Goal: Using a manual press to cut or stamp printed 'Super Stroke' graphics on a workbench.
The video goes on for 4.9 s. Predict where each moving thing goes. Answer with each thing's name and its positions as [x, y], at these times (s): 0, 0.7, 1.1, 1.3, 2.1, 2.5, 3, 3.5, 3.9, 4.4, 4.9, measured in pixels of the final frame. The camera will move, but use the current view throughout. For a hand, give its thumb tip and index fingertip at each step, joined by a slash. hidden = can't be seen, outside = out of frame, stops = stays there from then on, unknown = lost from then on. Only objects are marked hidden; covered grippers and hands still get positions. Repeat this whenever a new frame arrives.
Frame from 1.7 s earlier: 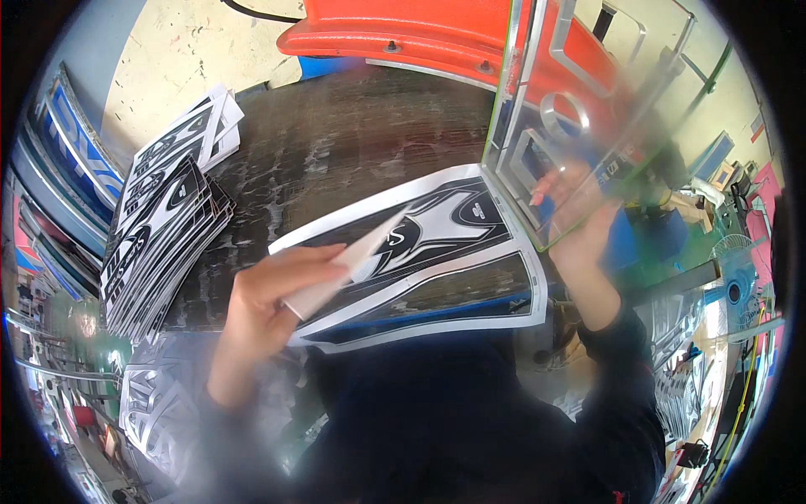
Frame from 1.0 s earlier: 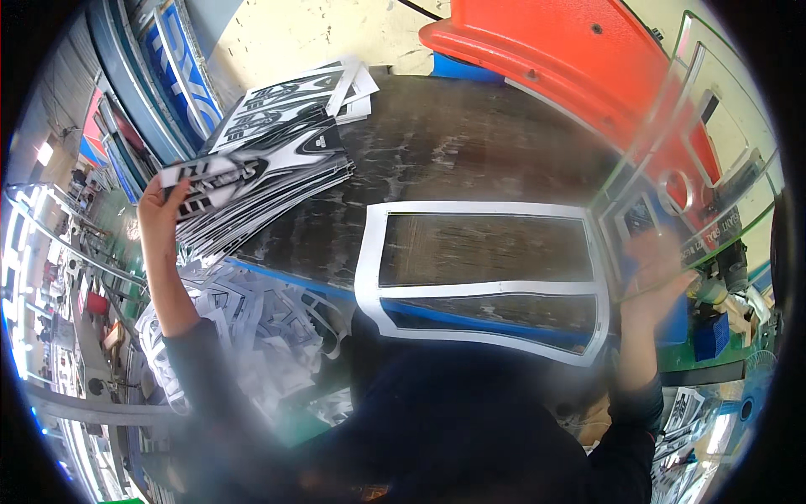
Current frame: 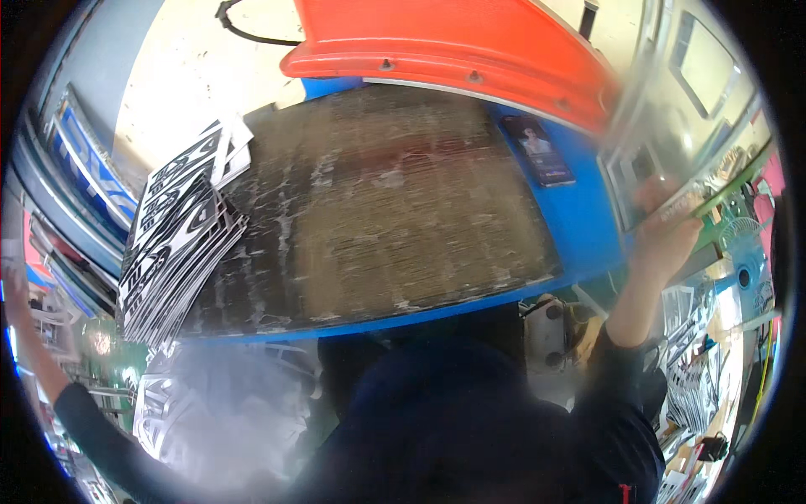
clear acrylic cutting die with green edge: [680, 120] [688, 160] [687, 162] [691, 165] [716, 201] [698, 177] [644, 125] [423, 199] [391, 245] stops
white-bordered printed sheet: hidden [187, 163] [197, 157] [200, 157] [187, 161] [292, 73] [404, 211] [398, 203] stops
left hand: [28, 238]/[30, 237] [175, 203]/[177, 199] [170, 188]/[170, 191] [170, 190]/[171, 192] [150, 188]/[144, 183] [218, 158]/[239, 125] [402, 292]/[429, 261] [313, 321]/[282, 236] [311, 337]/[282, 247] [307, 336]/[286, 252] [306, 336]/[286, 253]
right hand: [696, 223]/[660, 183] [698, 262]/[676, 220] [694, 265]/[672, 224] [693, 269]/[675, 231] [706, 288]/[679, 246] [690, 270]/[669, 233] [637, 238]/[632, 206] [497, 260]/[516, 204] [462, 286]/[471, 229] [460, 290]/[468, 235] [456, 289]/[465, 235]

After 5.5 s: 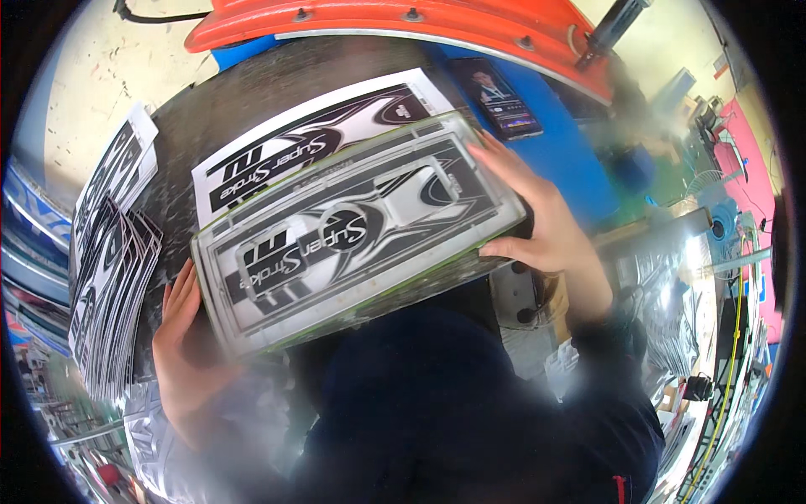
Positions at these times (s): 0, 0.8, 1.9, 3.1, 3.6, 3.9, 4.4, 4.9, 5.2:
clear acrylic cutting die with green edge: [353, 233] [360, 229] [363, 228] [334, 241] [334, 240] [339, 235] stops
red press swing head: [409, 15] [409, 15] [409, 15] [409, 15] [409, 15] [409, 15] outside outside [350, 27]
right hand: [480, 255]/[476, 146] [479, 256]/[475, 153] [483, 259]/[474, 155] [495, 251]/[494, 148] unknown

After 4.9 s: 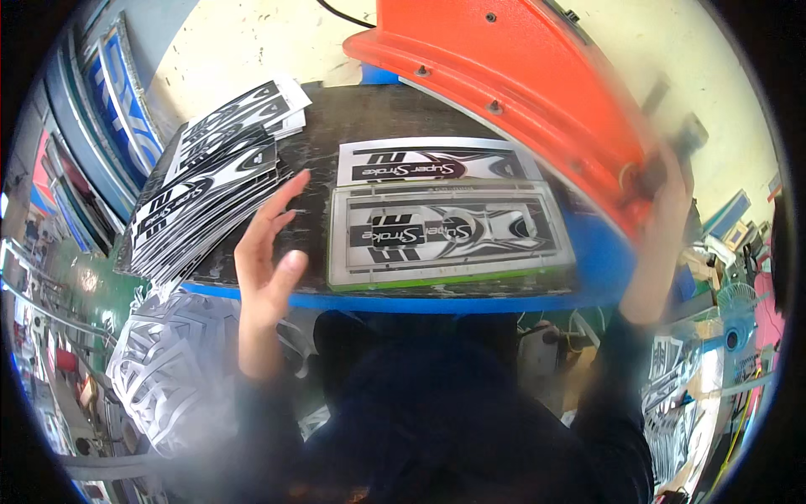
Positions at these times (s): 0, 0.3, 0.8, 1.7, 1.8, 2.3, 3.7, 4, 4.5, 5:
clear acrylic cutting die with green edge: [450, 233] [450, 233] [450, 233] [450, 233] [450, 233] [450, 233] [444, 238] [436, 222] [519, 135] [610, 118]
red press swing head: [529, 82] [513, 104] [484, 155] [439, 165] [444, 164] [496, 181] [532, 91] stops
black-and-white Super Stroke cutout: hidden hidden hidden hidden hidden hidden [442, 236] [442, 236] [447, 237] [290, 157]
left hand: [312, 257]/[299, 180] [420, 276]/[419, 155] [335, 146]/[234, 31] [206, 147]/[153, 124] [218, 140]/[140, 119] [380, 286]/[272, 132] [342, 303]/[327, 209] [346, 293]/[327, 189] [366, 222]/[366, 198] [157, 190]/[155, 181]
right hand: [662, 145]/[656, 141] [626, 194]/[623, 139] [658, 125]/[698, 105] [627, 138]/[668, 123] [633, 135]/[673, 120] [668, 120]/[703, 115] [559, 232]/[576, 189] [502, 282]/[517, 229] [554, 247]/[558, 208] [599, 241]/[581, 210]

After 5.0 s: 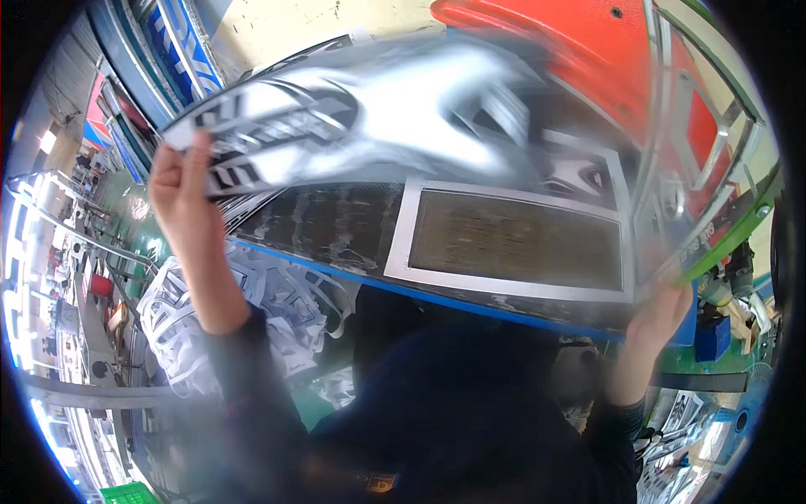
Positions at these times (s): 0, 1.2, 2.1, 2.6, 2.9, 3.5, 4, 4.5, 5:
clear acrylic cutting die with green edge: [705, 151] [574, 165] [510, 221] [508, 225] [537, 228] [549, 228] [549, 229] [549, 225] [513, 216]
black-and-white Super Stroke cutout: [359, 120] [256, 127] stops
left hand: [201, 144]/[200, 134] [456, 298]/[465, 194] [395, 277]/[402, 187] [388, 278]/[399, 190] [385, 273]/[390, 191] [393, 274]/[386, 191] unknown
right hand: [672, 291]/[660, 246] [620, 287]/[660, 245] unknown

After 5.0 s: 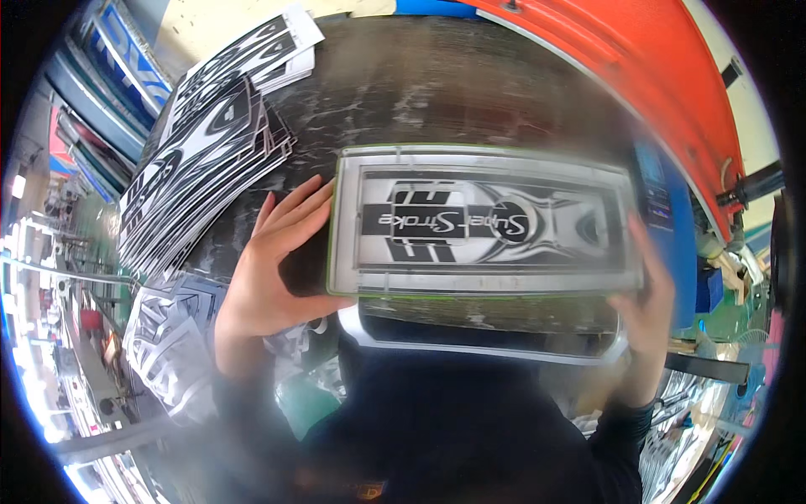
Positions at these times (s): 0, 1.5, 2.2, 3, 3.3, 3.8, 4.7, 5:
red press swing head: [642, 57] [611, 29] [642, 134] [536, 160] [521, 163] [545, 171] [611, 58] [608, 34]
left hand: [339, 300]/[337, 196] [260, 283]/[273, 163] [445, 502]/outside unknown

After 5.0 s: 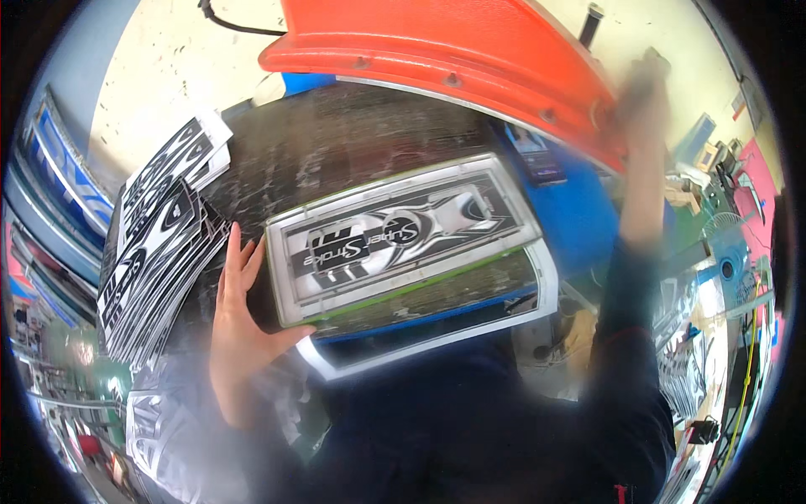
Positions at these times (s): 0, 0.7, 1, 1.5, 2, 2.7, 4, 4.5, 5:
clear acrylic cutting die with green edge: [397, 237] [397, 237] [393, 237] [374, 182] [533, 69] [554, 84] [567, 75] [596, 94] [623, 110]
red press swing head: [453, 48] [433, 44] stops
white-bordered printed sheet: [409, 275] [409, 275] [409, 275] [409, 275] [409, 275] [409, 275] [409, 275] [203, 254] hidden
black-and-white Super Stroke cutout: [397, 236] [397, 236] [397, 236] [397, 236] [395, 235] [399, 238] [139, 253] stops
left hand: [310, 330]/[238, 228] [311, 337]/[242, 232] [307, 339]/[256, 241] [311, 330]/[256, 231] [304, 260]/[293, 226] [319, 267]/[321, 243] [144, 301]/[106, 274] [27, 210]/[44, 184] [88, 172]/[72, 182]
right hand: [651, 63]/[632, 63] [482, 243]/[492, 184] [456, 278]/[458, 223] [482, 245]/[487, 192] [557, 201]/[518, 168] [582, 188]/[533, 154] [597, 184]/[556, 158] [630, 211]/[598, 175] [640, 227]/[610, 187]

